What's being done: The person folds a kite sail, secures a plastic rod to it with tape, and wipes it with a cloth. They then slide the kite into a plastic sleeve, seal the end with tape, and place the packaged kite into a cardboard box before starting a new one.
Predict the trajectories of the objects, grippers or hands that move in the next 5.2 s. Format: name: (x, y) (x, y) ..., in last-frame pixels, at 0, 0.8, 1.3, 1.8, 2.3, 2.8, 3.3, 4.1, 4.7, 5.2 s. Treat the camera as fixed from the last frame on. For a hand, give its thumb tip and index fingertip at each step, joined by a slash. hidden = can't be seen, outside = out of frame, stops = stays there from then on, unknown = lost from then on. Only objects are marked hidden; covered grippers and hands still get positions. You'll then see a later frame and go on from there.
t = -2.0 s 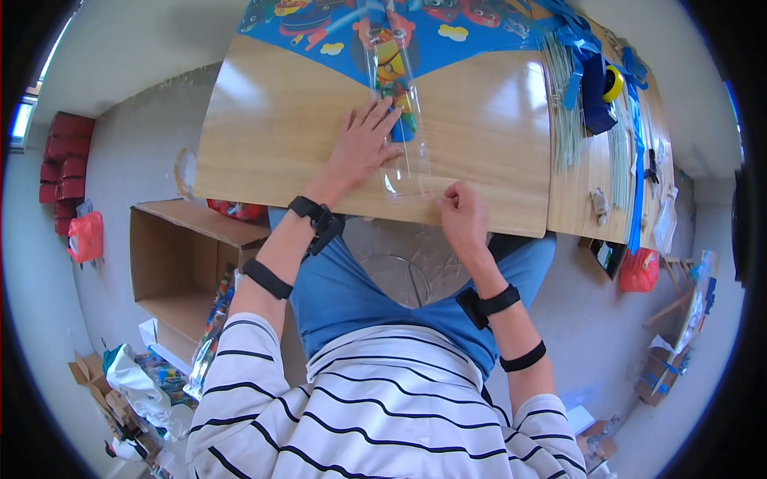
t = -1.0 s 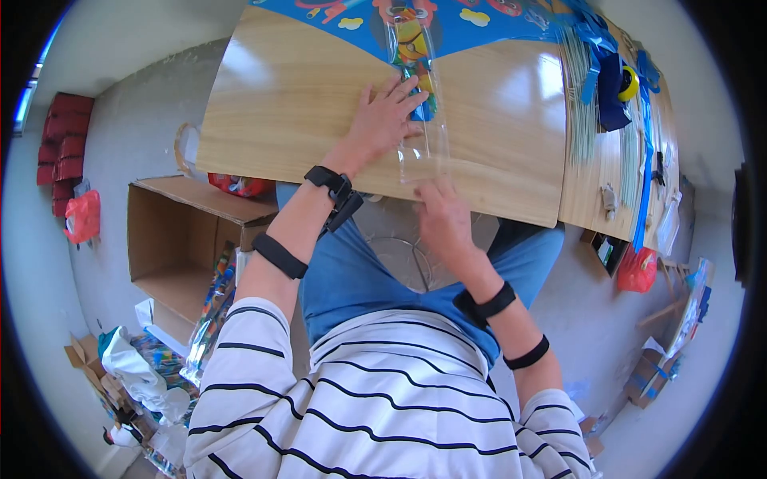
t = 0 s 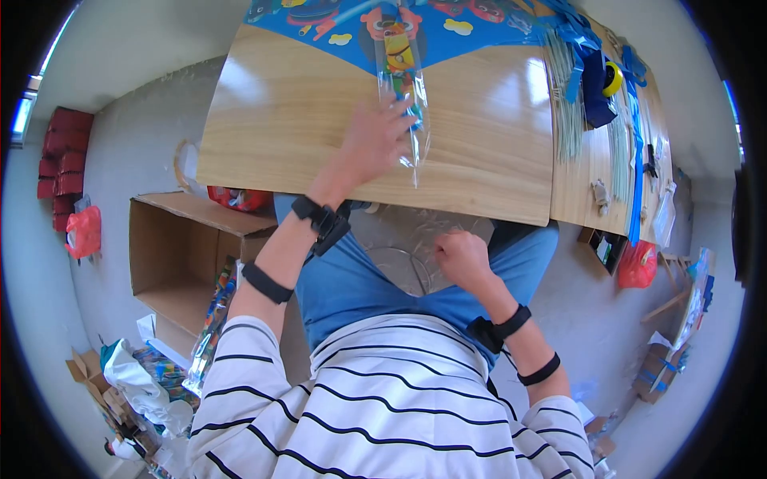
folded kite in clear plastic sleeve: (401, 69) (397, 72) (399, 76) (399, 84) (396, 84) (398, 83) (400, 85) (402, 83) (405, 77) (419, 122)
left hand: (406, 159)/(413, 118) (375, 182)/(384, 177) (374, 184)/(383, 180) (374, 189)/(376, 188) (377, 211)/(378, 189) (396, 248)/(407, 195) unknown
right hand: (445, 255)/(441, 251) (446, 188)/(441, 182) (428, 198)/(428, 196) (426, 194)/(422, 188) (420, 181)/(421, 179) (423, 182)/(421, 177) (426, 185)/(422, 172) (426, 203)/(430, 179) (419, 217)/(418, 190) (423, 200)/(423, 201)

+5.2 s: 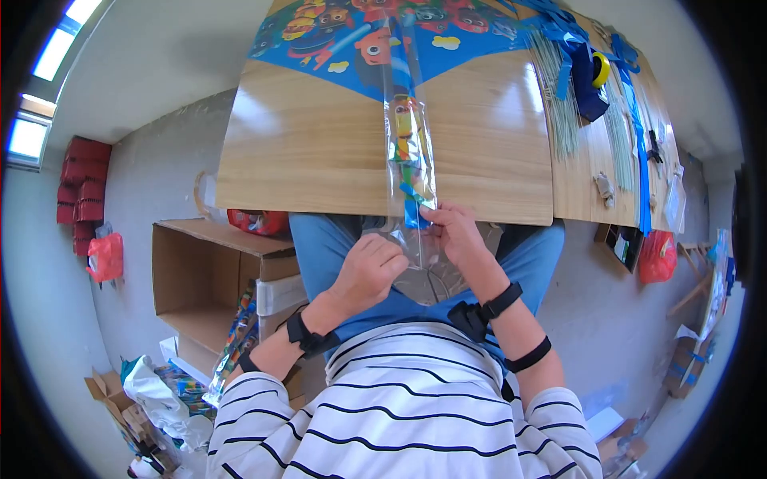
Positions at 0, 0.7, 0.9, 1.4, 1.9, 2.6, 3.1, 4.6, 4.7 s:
folded kite in clear plastic sleeve: (407, 134) (206, 207) (127, 281) (235, 328) (255, 354) hidden hidden hidden hidden
crumpled grey-white cloth: (603, 187) (603, 187) (603, 187) (603, 186) (603, 186) (543, 173) (558, 160) (615, 169) (615, 169)
left hand: (395, 271)/(399, 264) (243, 199)/(244, 174) (138, 301)/(128, 283) (214, 374)/(213, 364) (260, 228)/(257, 210) (554, 165)/(553, 164) (538, 140)/(537, 138) (392, 79)/(385, 76) (389, 86)/(383, 79)
right hand: (423, 209)/(423, 210) (391, 243)/(387, 238) (438, 227)/(435, 226) (441, 226)/(439, 225) (605, 191)/(614, 188) (557, 164)/(552, 176) (577, 163)/(576, 156) (481, 117)/(486, 121) (481, 120)/(485, 125)

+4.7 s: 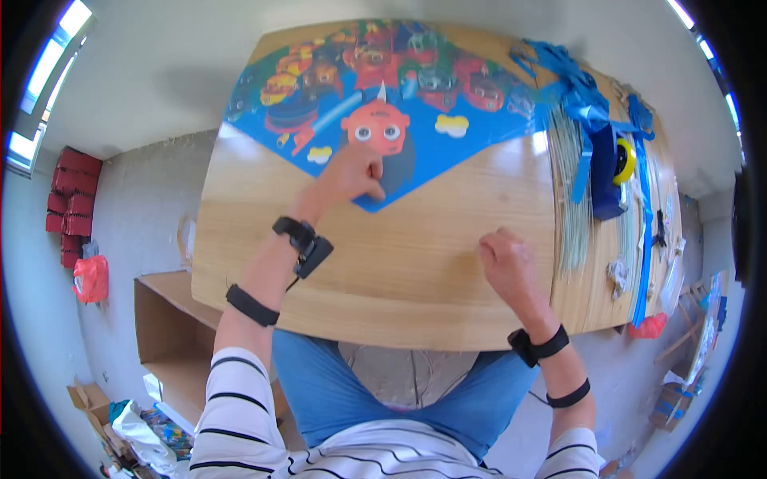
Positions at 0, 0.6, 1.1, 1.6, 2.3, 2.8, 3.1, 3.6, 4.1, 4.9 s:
blue cartoon-printed kite sail: (379, 93) (376, 88) (375, 82) (373, 87) (377, 72) (365, 64) (399, 76) (366, 114) (334, 218) (446, 255)
left hand: (378, 189)/(372, 180) (378, 170)/(372, 173) (371, 132)/(362, 142) (370, 143)/(360, 152) (341, 116)/(337, 121) (304, 125)/(308, 133) (332, 148)/(335, 153) (342, 233)/(341, 238) (292, 293)/(282, 275) (379, 265)/(380, 223)
right hand: (482, 248)/(487, 253) (478, 254)/(479, 252) (430, 186)/(434, 194) (397, 167)/(400, 176) (441, 163)/(454, 136) (550, 136)/(560, 133) (540, 131)/(545, 130) (451, 149)/(446, 151) (519, 186)/(490, 189) (404, 391)/(407, 386)

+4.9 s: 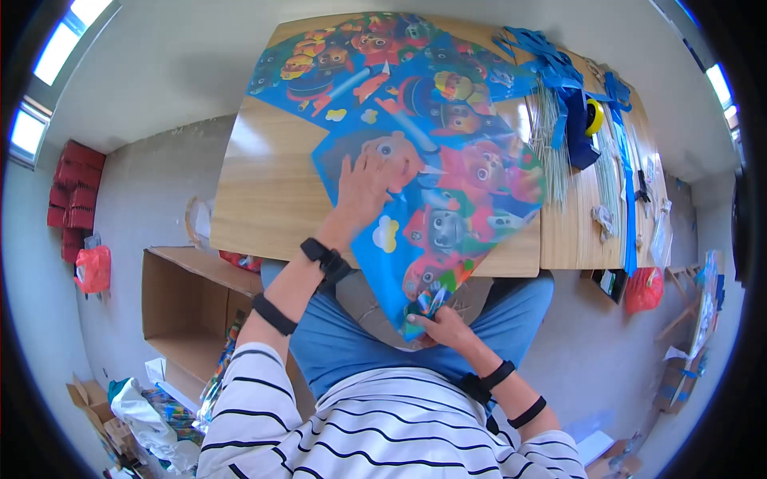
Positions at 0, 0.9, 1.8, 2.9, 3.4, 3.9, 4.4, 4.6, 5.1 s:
blue cartoon-printed kite sail: (443, 177) (399, 149) (396, 212) (398, 222) (407, 211) (423, 207) stops
crumpled grey-white cloth: (602, 218) (602, 218) (602, 218) (602, 218) (602, 218) (600, 215) (579, 235) (568, 240) (584, 234)
left hand: (387, 200)/(388, 162) (386, 252)/(384, 190) (368, 295)/(358, 246) outside (405, 283)/(403, 235) (485, 264)/(483, 234) (590, 234)/(589, 232) (586, 229)/(583, 229) (561, 257)/(561, 244)
right hand: (414, 319)/(416, 317) (425, 233)/(440, 188) (430, 288)/(439, 245) (426, 295)/(429, 250) (430, 299)/(433, 257) (600, 226)/(608, 216) (596, 237)/(595, 240) (606, 222)/(606, 227) (605, 214)/(603, 214)

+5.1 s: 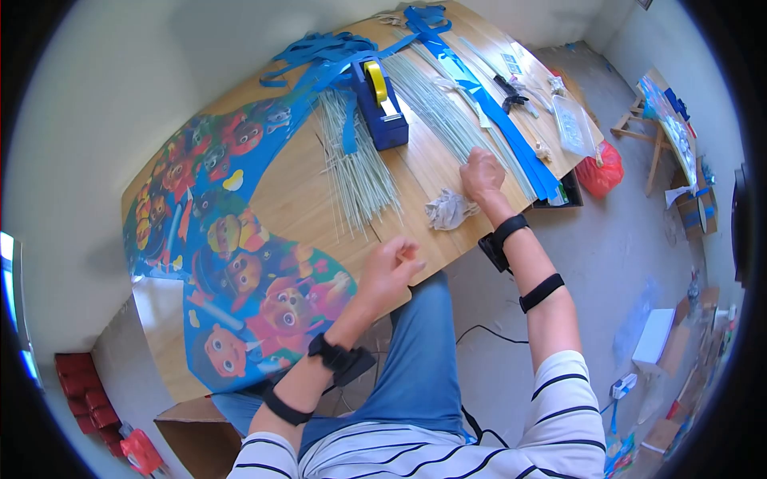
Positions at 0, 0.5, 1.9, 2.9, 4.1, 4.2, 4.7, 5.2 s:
thin plastic rod: hidden (454, 116) (242, 344) stops
left hand: (419, 266)/(414, 250) (291, 364)/(269, 341) (231, 356)/(224, 349) (231, 351)/(227, 348) stops
right hand: (470, 163)/(469, 163) (489, 154)/(487, 155) (301, 365)/(281, 345) (329, 314)/(319, 298) stops

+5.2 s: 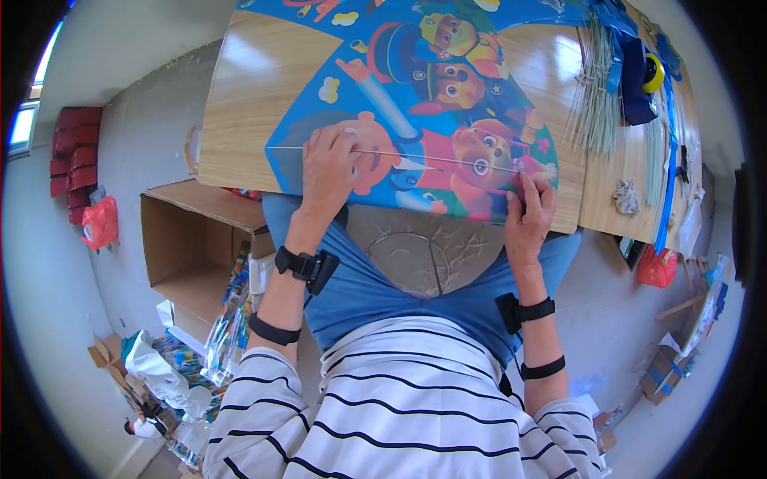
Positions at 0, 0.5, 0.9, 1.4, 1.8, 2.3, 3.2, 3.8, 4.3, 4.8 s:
thin plastic rod: (394, 153) (394, 153) (394, 153) (395, 153) (374, 152) (369, 156) (377, 156) stops

